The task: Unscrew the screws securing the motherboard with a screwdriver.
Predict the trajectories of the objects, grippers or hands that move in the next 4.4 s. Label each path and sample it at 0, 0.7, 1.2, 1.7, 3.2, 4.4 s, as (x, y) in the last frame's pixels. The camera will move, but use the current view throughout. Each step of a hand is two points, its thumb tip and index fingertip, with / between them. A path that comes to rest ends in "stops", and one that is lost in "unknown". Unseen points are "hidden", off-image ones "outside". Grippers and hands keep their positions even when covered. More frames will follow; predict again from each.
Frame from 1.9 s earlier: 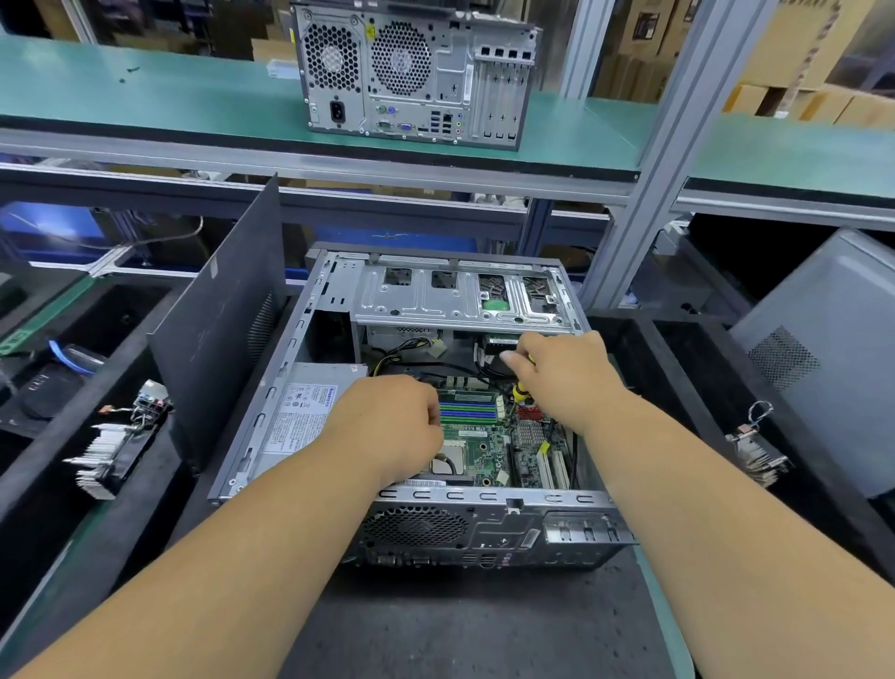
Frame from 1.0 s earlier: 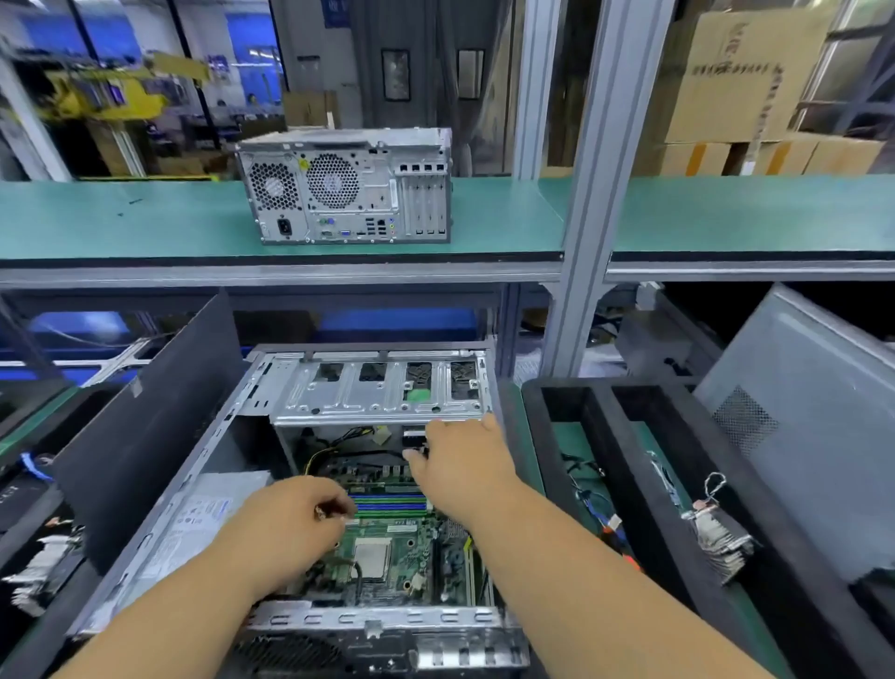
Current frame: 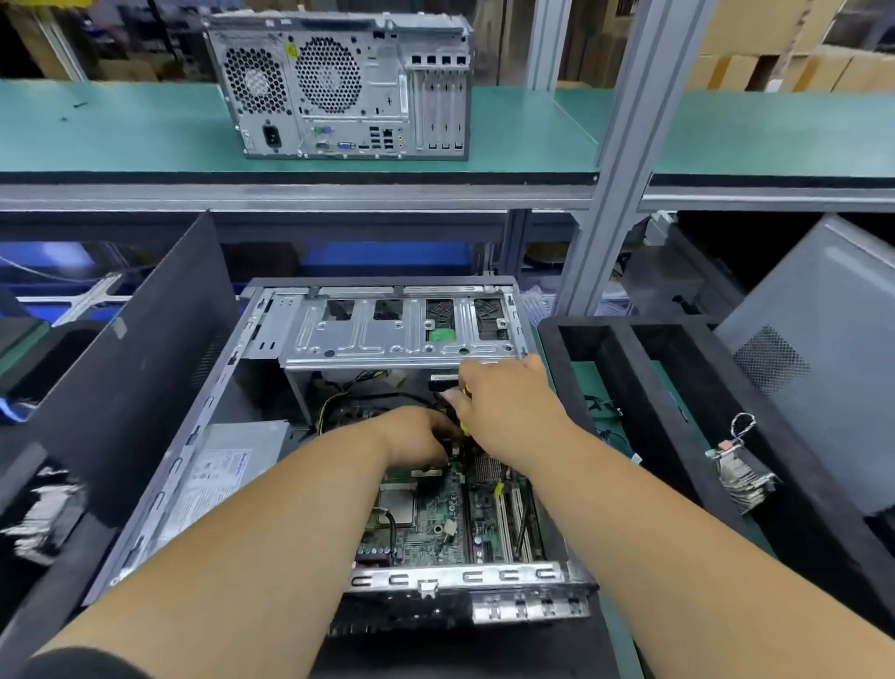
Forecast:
left hand: (442, 459)/(465, 447) (436, 474)/(466, 433) (436, 469)/(463, 435) (409, 466)/(406, 463) (439, 459)/(460, 435) (439, 457)/(464, 430)

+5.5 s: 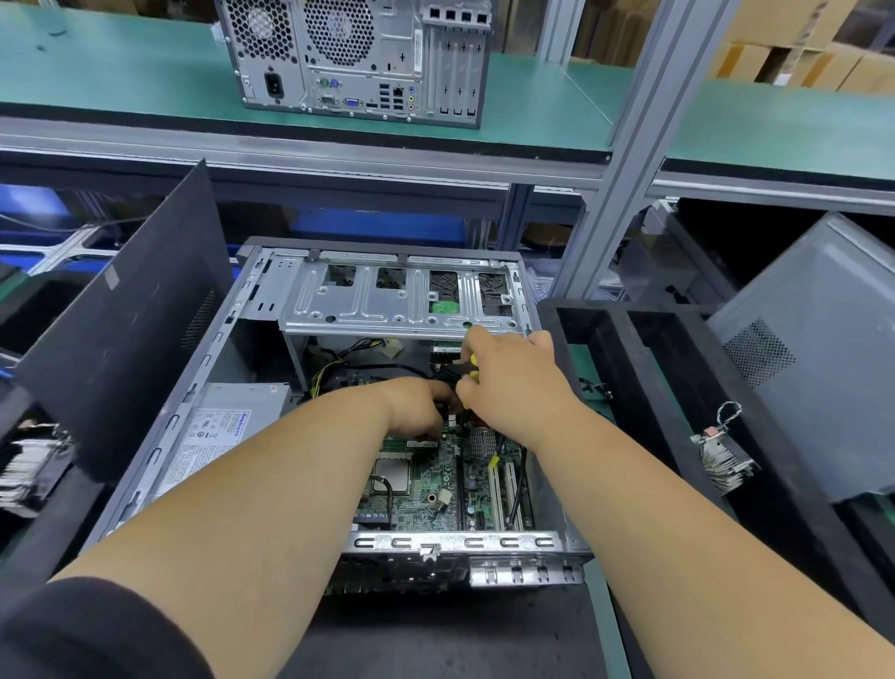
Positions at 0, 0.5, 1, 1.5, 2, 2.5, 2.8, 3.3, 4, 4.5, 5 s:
yellow and black screwdriver: (470, 388) (469, 390) (475, 386) (590, 317) (831, 373) (770, 348) (616, 321) (404, 347) (335, 386) (330, 384) (325, 381)
left hand: (437, 435)/(457, 410) (439, 432)/(459, 408) (447, 444)/(446, 437) (499, 371)/(503, 376) (712, 466)/(722, 467) (655, 414)/(669, 414) (517, 376)/(521, 379) (350, 369)/(352, 379) (312, 403)/(325, 406) (317, 409)/(307, 406) (313, 407)/(302, 407)
right hand: (461, 366)/(470, 354) (469, 354)/(478, 351) (481, 346)/(486, 350) (622, 293)/(623, 302) (877, 363)/(881, 365) (800, 338)/(806, 334) (636, 302)/(643, 313) (408, 321)/(411, 328) (329, 373)/(338, 367) (320, 373)/(332, 365) (315, 381)/(322, 365)

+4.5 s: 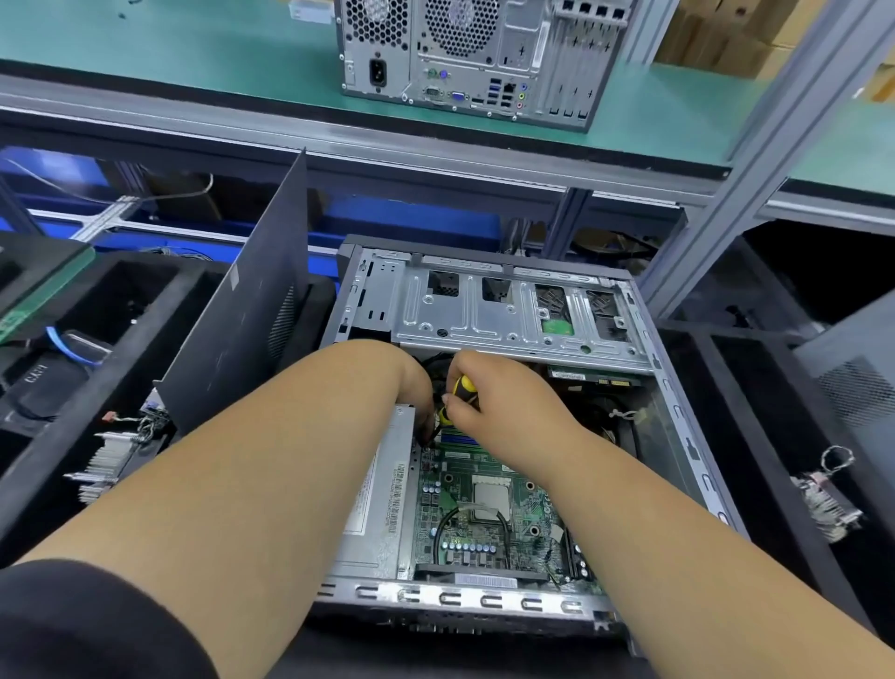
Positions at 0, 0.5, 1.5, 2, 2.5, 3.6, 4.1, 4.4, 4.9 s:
left hand: (416, 426)/(410, 423) (411, 423)/(402, 424) (413, 415)/(405, 413) (410, 411)/(399, 413) (408, 417)/(398, 419) (409, 408)/(398, 411) (414, 425)/(407, 420) (409, 407)/(399, 410) (412, 422)/(402, 420)
right hand: (441, 395)/(451, 386) (436, 403)/(442, 385) (436, 391)/(437, 367) (430, 389)/(446, 368) (436, 393)/(441, 368) (429, 387)/(445, 372) (438, 391)/(437, 365) (431, 389)/(439, 373) (443, 392)/(444, 366)

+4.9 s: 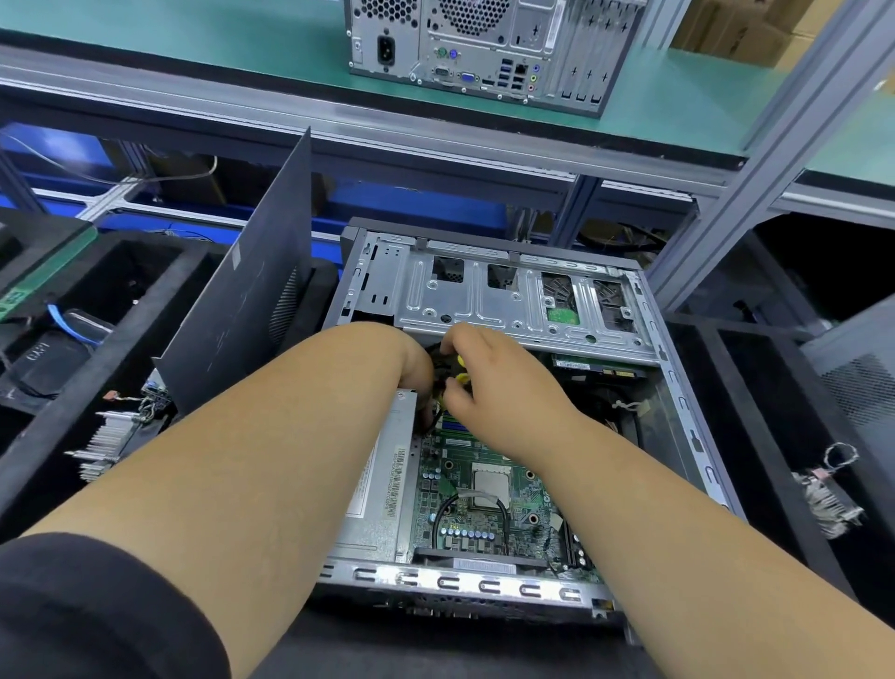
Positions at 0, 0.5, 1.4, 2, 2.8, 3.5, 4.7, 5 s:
yellow and black screwdriver: (447, 393) (448, 397) (445, 392) (454, 392) (476, 369) (698, 330) outside (852, 386)
left hand: (413, 408)/(404, 406) (409, 401)/(404, 402) (410, 398)/(400, 403) (420, 415)/(418, 406) (430, 414)/(419, 413) (533, 370)/(525, 395) (855, 482)/(859, 482) (776, 465)/(791, 457)
right hand: (445, 378)/(447, 352) (444, 383)/(450, 359) (442, 384)/(448, 356) (448, 371)/(458, 357) (476, 349)/(487, 345) (732, 297)/(721, 314) outside (874, 366)/(872, 377)

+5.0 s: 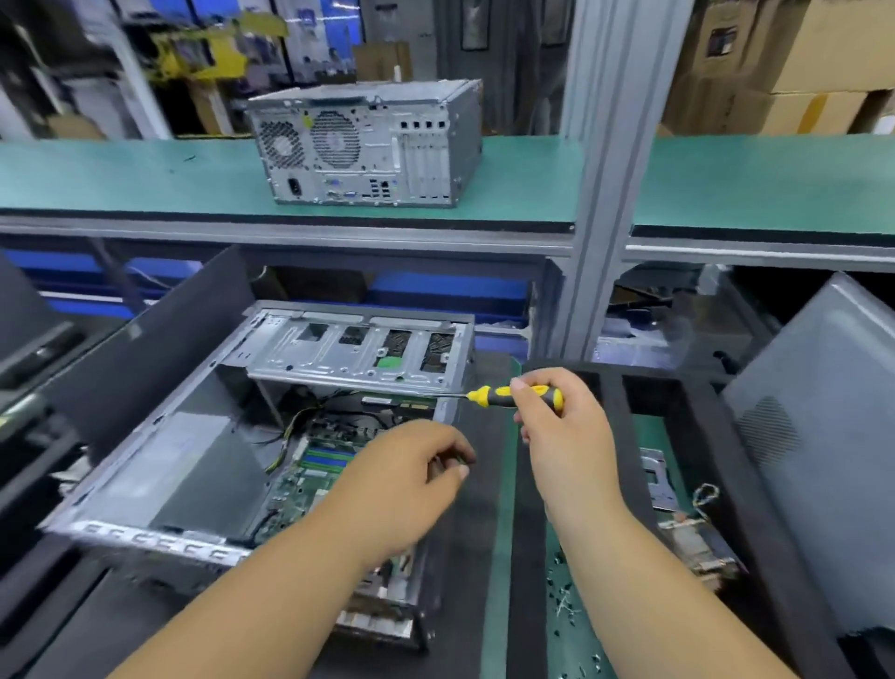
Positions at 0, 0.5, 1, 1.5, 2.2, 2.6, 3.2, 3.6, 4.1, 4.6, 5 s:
yellow and black screwdriver: (498, 398) (284, 395) (247, 424) (216, 490) (209, 493) (205, 495) (199, 497) (196, 496) (200, 492) (193, 499) (199, 495)
left hand: (459, 471)/(475, 464) (239, 436)/(249, 438) (254, 395)/(259, 403) (260, 404)/(266, 412) stops
right hand: (517, 380)/(513, 390) (294, 382)/(296, 384) (243, 408)/(254, 404) (208, 491)/(219, 484) (202, 498)/(219, 479) (181, 494)/(211, 481) (184, 492)/(187, 488) (208, 481)/(182, 477) (187, 498)/(188, 478) (193, 500)/(185, 479) (184, 497)/(184, 482)

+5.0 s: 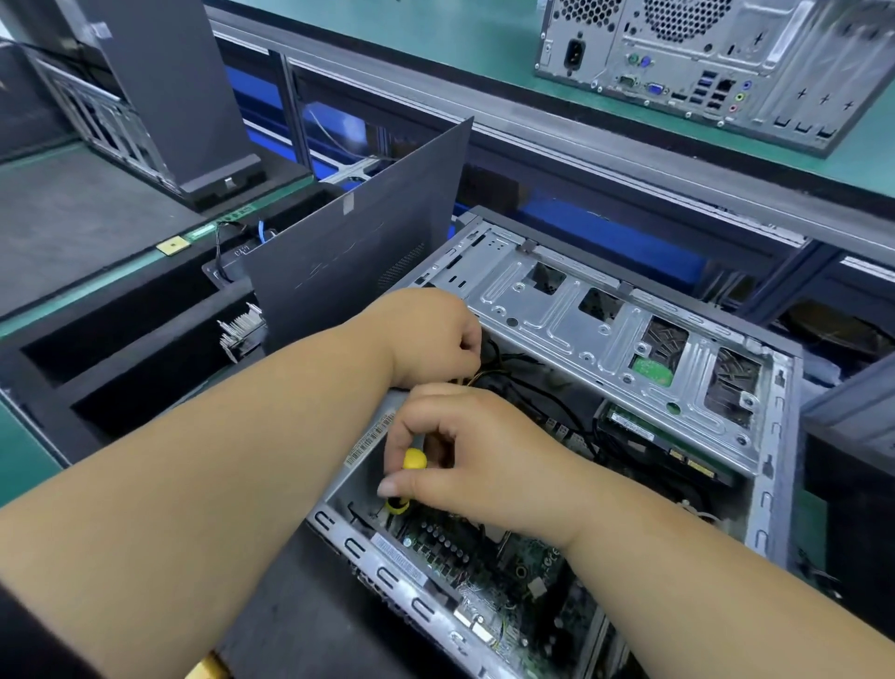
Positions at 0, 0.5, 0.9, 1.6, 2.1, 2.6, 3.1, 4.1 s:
right hand: (383, 487)/(387, 465) (409, 479)/(385, 462) (409, 470)/(386, 454) (391, 487)/(391, 458) (396, 483)/(396, 461) (423, 471)/(396, 451) (432, 468)/(392, 449) (409, 475)/(387, 457)

